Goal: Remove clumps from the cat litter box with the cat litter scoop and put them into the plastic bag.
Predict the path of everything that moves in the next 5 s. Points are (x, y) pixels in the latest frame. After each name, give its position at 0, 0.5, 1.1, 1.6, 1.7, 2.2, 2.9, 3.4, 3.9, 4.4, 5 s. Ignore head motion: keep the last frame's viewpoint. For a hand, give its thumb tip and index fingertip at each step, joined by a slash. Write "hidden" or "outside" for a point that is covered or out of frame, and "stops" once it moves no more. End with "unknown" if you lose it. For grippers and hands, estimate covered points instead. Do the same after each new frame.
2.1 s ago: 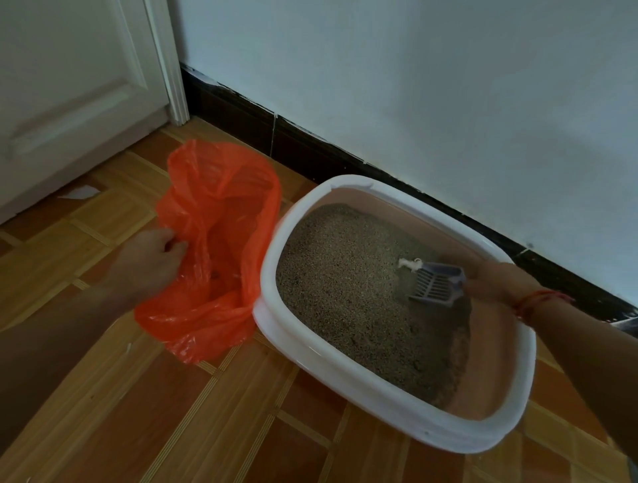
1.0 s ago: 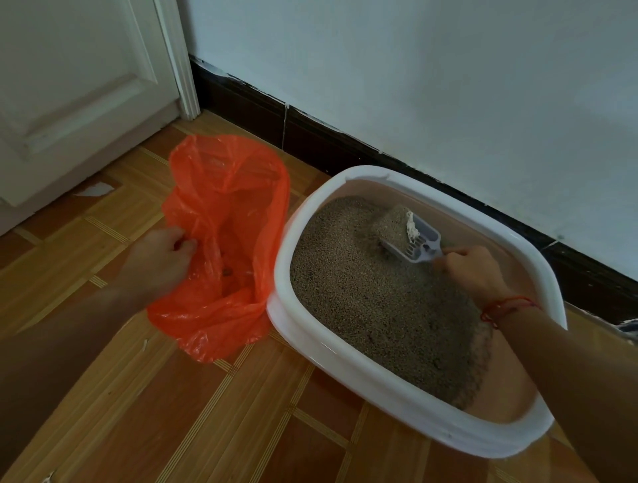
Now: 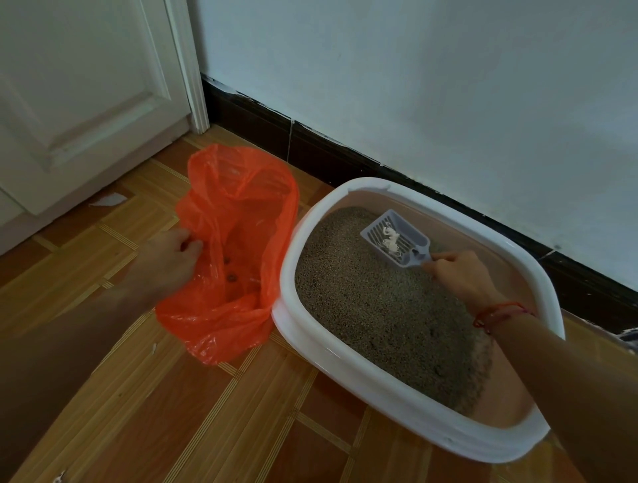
gray slotted litter scoop: (403, 244) (359, 221) (251, 200) (267, 194) (277, 194) (397, 270) (403, 340) (382, 328) (383, 290) (385, 276) (385, 278)
white crumpled waste clump: (390, 238) (346, 217) (241, 221) (239, 267) stops
left hand: (201, 237)/(206, 253) (195, 233)/(199, 251) (177, 227)/(188, 245) (182, 232)/(191, 251) (184, 234)/(193, 253) (205, 237)/(208, 257) (204, 237)/(206, 259) (200, 239)/(204, 260) (196, 237)/(200, 258) (192, 236)/(199, 253) (195, 236)/(199, 252)
right hand: (416, 255)/(416, 255) (380, 239)/(373, 235) (283, 202)/(283, 208) (297, 202)/(302, 214) (306, 205)/(309, 210) (424, 273)/(438, 289) (418, 357)/(436, 362) (396, 336)/(408, 345) (408, 313)/(420, 325) (414, 302)/(418, 311) (412, 304)/(420, 314)

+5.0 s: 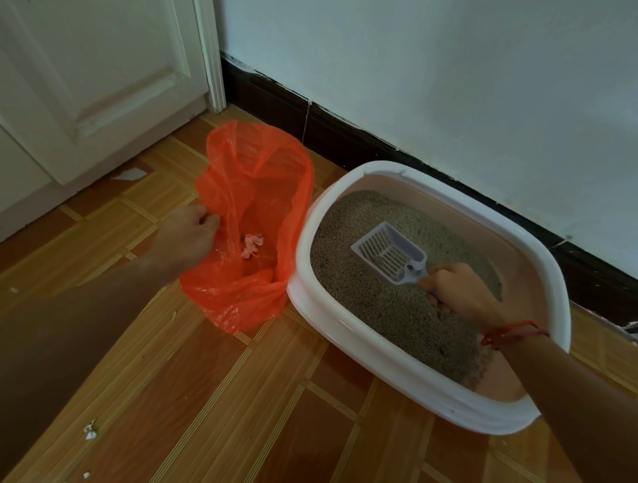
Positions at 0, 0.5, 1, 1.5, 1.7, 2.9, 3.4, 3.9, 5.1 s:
gray slotted litter scoop: (398, 258) (390, 255) (310, 190) (271, 179) (287, 171) hidden (427, 324) (402, 306) (412, 264)
left hand: (216, 209)/(219, 225) (216, 211)/(218, 229) (215, 210)/(219, 229) (210, 209)/(218, 227) (215, 210)/(220, 229) (236, 214)/(233, 236) (230, 215)/(228, 236) (232, 220)/(231, 240) (225, 216)/(224, 235)
right hand: (422, 284)/(430, 294) (415, 280)/(421, 290) (339, 204)/(345, 216) (307, 182)/(314, 183) (324, 180)/(327, 177) unknown

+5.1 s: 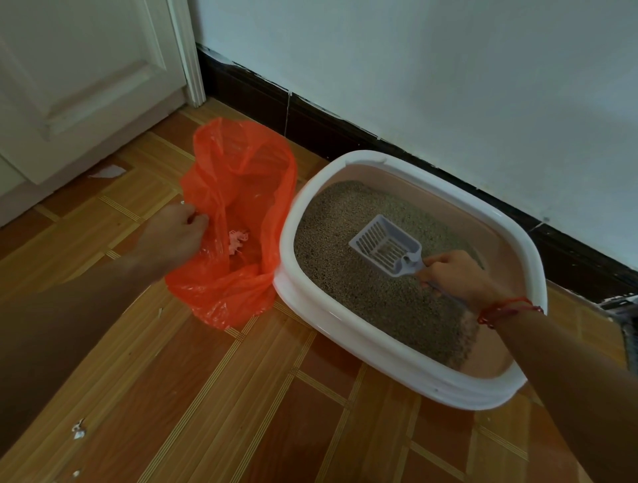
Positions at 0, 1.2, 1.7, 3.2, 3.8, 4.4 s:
gray slotted litter scoop: (395, 251) (289, 183) (252, 174) (471, 307) (416, 288) (405, 269)
left hand: (206, 210)/(206, 229) (194, 204)/(200, 221) (189, 205)/(197, 222) (216, 211)/(217, 230) (213, 214)/(213, 234) (215, 217)/(214, 237)
right hand: (425, 278)/(424, 287) (326, 197)/(320, 197) (288, 174)/(290, 167) (496, 309)/(498, 297) (429, 291)/(437, 300) (414, 281)/(413, 287)

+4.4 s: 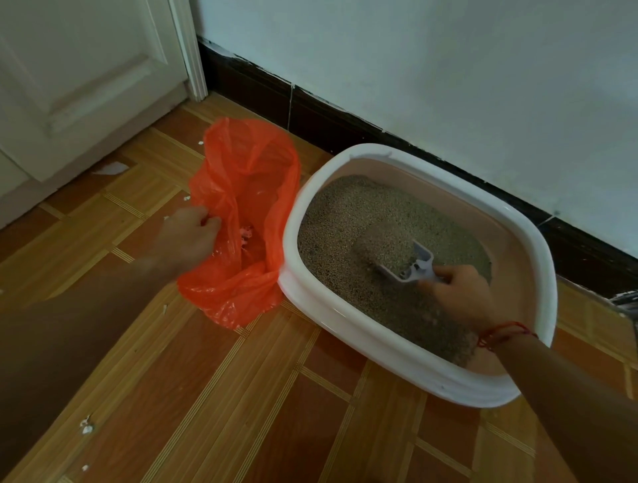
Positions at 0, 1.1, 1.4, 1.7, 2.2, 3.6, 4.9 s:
orange plastic bag: (240, 222) (237, 222) (238, 222) (235, 220) (225, 219) (235, 221) (234, 221)
gray slotted litter scoop: (411, 265) (394, 236) (386, 232) (346, 202) (248, 175) (431, 270) (375, 235)
left hand: (218, 213)/(217, 234) (211, 211)/(212, 231) (212, 210)/(215, 230) (206, 208)/(209, 229) (184, 203)/(197, 218) (210, 209)/(214, 228) (208, 218)/(211, 238)
right hand: (420, 276)/(419, 283) (406, 258)/(404, 251) (400, 252)/(396, 247) (365, 223)/(360, 215) (282, 178)/(292, 169) (455, 274)/(461, 280) (378, 244)/(375, 244)

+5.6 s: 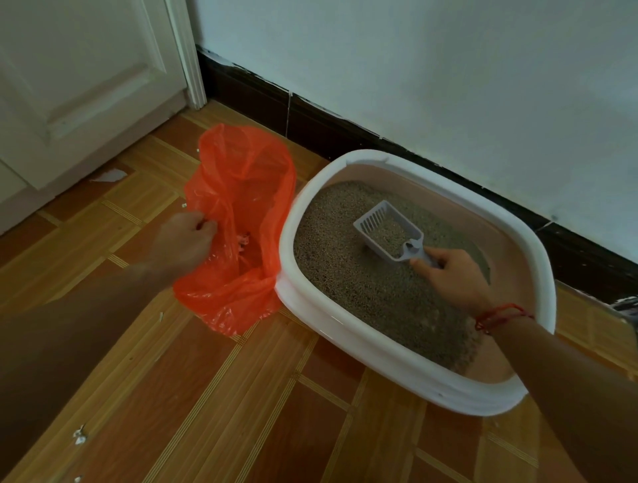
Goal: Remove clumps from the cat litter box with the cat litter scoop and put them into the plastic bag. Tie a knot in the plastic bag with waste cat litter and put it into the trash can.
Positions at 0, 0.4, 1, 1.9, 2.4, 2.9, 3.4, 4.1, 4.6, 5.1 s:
orange plastic bag: (237, 228) (234, 226) (230, 226) (173, 240) (74, 263) (72, 260) (77, 257) (81, 270) (81, 259) (80, 267)
gray slotted litter scoop: (397, 238) (395, 232) (385, 234) (275, 173) (204, 170) (199, 222) (215, 261) stops
white crumpled waste clump: (243, 242) (243, 242) (243, 242) (201, 262) (124, 273) (128, 266) (132, 281) (136, 281) (127, 284) (120, 288)
left hand: (215, 216)/(216, 236) (206, 213)/(209, 233) (202, 212)/(206, 230) (108, 216)/(121, 229) outside/(2, 243) outside outside/(0, 239) outside/(10, 230) (73, 292)/(75, 286) (37, 319)/(38, 307)
right hand: (413, 256)/(408, 258) (412, 251)/(407, 249) (404, 253)/(400, 251) (308, 200)/(314, 213) (236, 195)/(249, 215) (218, 244)/(230, 242) (215, 228)/(230, 226) (137, 187)/(112, 174) (132, 191)/(148, 187) (159, 194)/(176, 192)

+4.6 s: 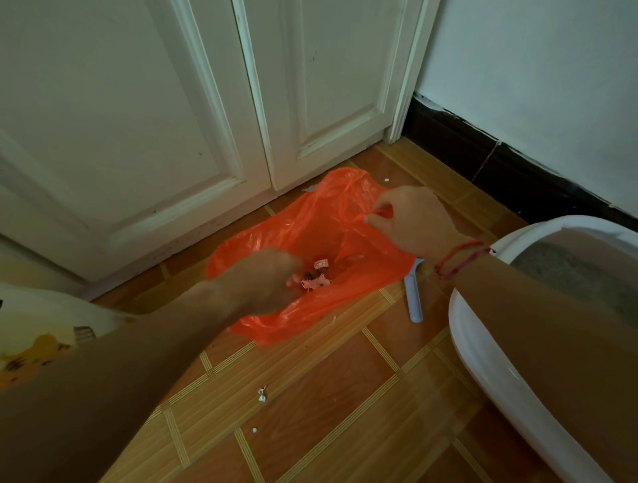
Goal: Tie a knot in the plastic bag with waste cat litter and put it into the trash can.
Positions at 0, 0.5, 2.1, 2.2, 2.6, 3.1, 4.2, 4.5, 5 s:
orange plastic bag: (314, 257) (313, 263) (341, 302) (338, 299) (332, 304) (360, 297) (361, 310) stops
white crumpled waste clump: (315, 282) (313, 285) (349, 321) hidden hidden hidden hidden hidden hidden
left hand: (305, 282)/(303, 276) (275, 293)/(275, 283) unknown
right hand: (365, 213)/(374, 211) (389, 221)/(398, 221) (351, 204)/(345, 217) (355, 192)/(353, 208) (337, 193)/(358, 232) (392, 177)/(386, 204) (364, 190)/(358, 226) (380, 191)/(356, 209) (380, 225)/(365, 232)

